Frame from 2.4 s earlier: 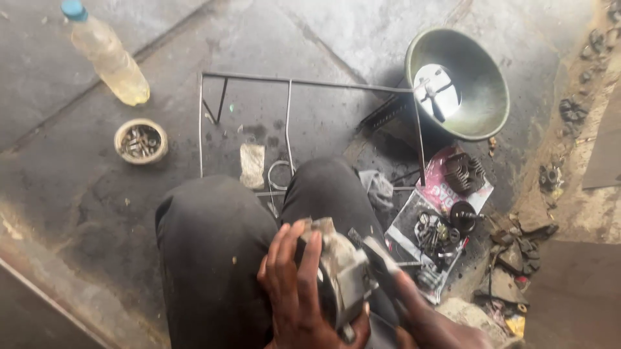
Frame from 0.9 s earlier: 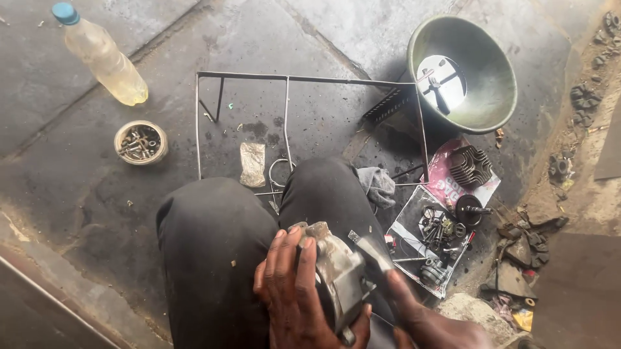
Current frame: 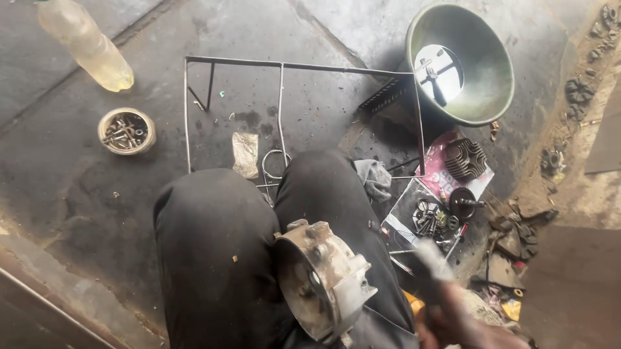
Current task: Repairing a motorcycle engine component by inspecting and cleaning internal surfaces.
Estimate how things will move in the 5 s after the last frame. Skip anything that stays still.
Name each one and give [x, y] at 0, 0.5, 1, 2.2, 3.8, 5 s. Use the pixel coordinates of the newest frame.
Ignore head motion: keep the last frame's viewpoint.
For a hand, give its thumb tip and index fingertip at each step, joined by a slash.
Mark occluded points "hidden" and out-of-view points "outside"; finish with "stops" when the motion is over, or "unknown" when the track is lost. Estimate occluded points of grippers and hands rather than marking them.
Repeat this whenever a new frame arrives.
silver aluminium crankcase half: [322, 281] [322, 281] [322, 281] [322, 274] [298, 275] [354, 281]
flat metal scraper: [432, 262] [421, 261] [394, 280] hidden hidden hidden
right hand: [421, 308]/[414, 287] [418, 318]/[418, 278] [416, 328]/[407, 289] [375, 312]/[379, 273] [339, 184]/[346, 175] [408, 251]/[402, 237]

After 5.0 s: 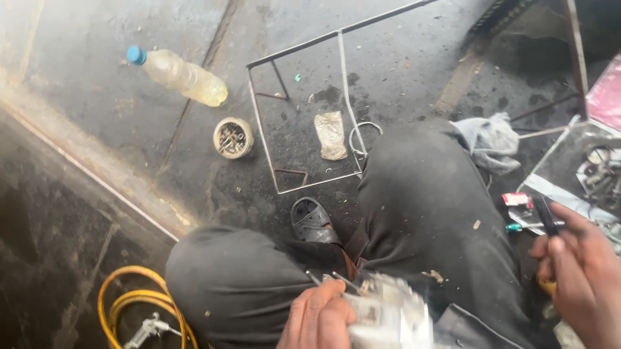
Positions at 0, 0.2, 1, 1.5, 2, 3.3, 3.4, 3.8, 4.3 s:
thin black blade tool: [546, 215] [450, 315] outside [412, 346] [407, 338] hidden hidden hidden hidden
left hand: [360, 304]/[344, 312] [356, 299]/[342, 270] [380, 319]/[376, 306] [368, 312]/[366, 309] [368, 314]/[362, 311] [356, 312]/[355, 306] [356, 311]/[355, 304] [357, 314]/[353, 305] [354, 313]/[349, 301]
right hand: [546, 245]/[540, 222] [472, 337]/[455, 306] outside outside/[422, 331] [412, 344]/[415, 318] [416, 337]/[423, 313] [405, 334]/[413, 314] [403, 347]/[408, 326] [399, 335]/[403, 316]

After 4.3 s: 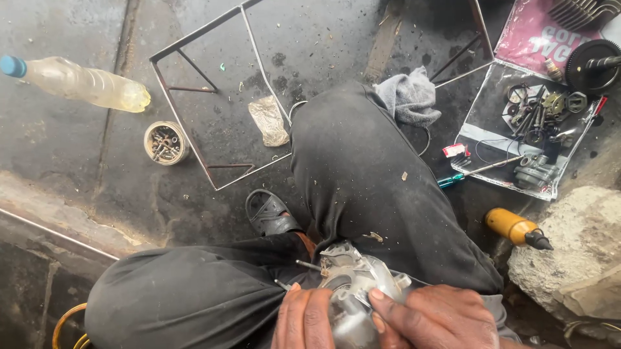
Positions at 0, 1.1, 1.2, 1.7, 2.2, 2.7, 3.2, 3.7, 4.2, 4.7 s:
thin black blade tool: hidden [409, 293] [398, 305] hidden hidden hidden hidden [381, 318] [376, 309] [369, 303]
right hand: [376, 310]/[375, 290] [423, 302]/[419, 282] [415, 307]/[412, 293] [408, 310]/[400, 292] [409, 301]/[386, 285] [402, 300]/[371, 301] [401, 311]/[370, 307] [387, 333]/[385, 308] [385, 327]/[382, 307] [381, 320]/[374, 293]

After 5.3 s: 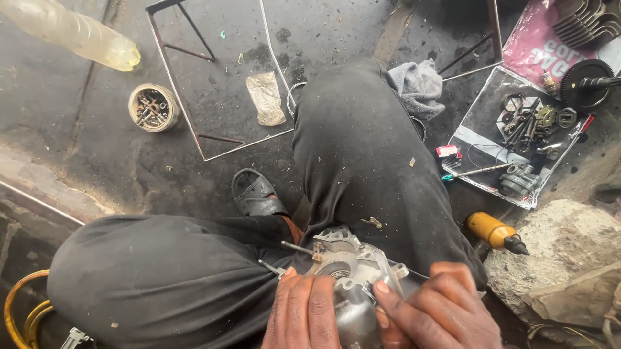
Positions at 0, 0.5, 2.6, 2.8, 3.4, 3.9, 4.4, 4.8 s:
silver aluminium crankcase half: [353, 281] [352, 286] hidden hidden hidden [350, 308] [303, 249] [295, 268]
thin black blade tool: [372, 294] [397, 284] [401, 305] [423, 325] [433, 325] [440, 300] [450, 269] [392, 256]
right hand: [377, 308]/[378, 284] [401, 297]/[403, 274] [432, 318]/[396, 301] [446, 322]/[405, 299] [466, 322]/[432, 300] [512, 314]/[491, 303] [456, 276]/[444, 249] [407, 264]/[402, 244]

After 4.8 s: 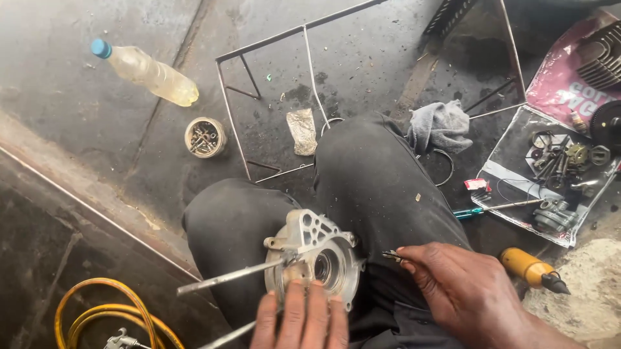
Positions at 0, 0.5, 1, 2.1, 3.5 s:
silver aluminium crankcase half: [312, 264] [319, 257] [339, 262] [348, 272] [361, 292]
thin black blade tool: [396, 256] [442, 265] [390, 255] [446, 241] [441, 270]
left hand: [328, 304]/[331, 289] [289, 295]/[286, 293] [320, 293]/[339, 315] [307, 312]/[280, 197] [307, 280]/[308, 270]
right hand: [409, 264]/[405, 245] [439, 272]/[437, 258] [410, 266]/[395, 241] [440, 245]/[432, 226] [471, 292]/[449, 268]

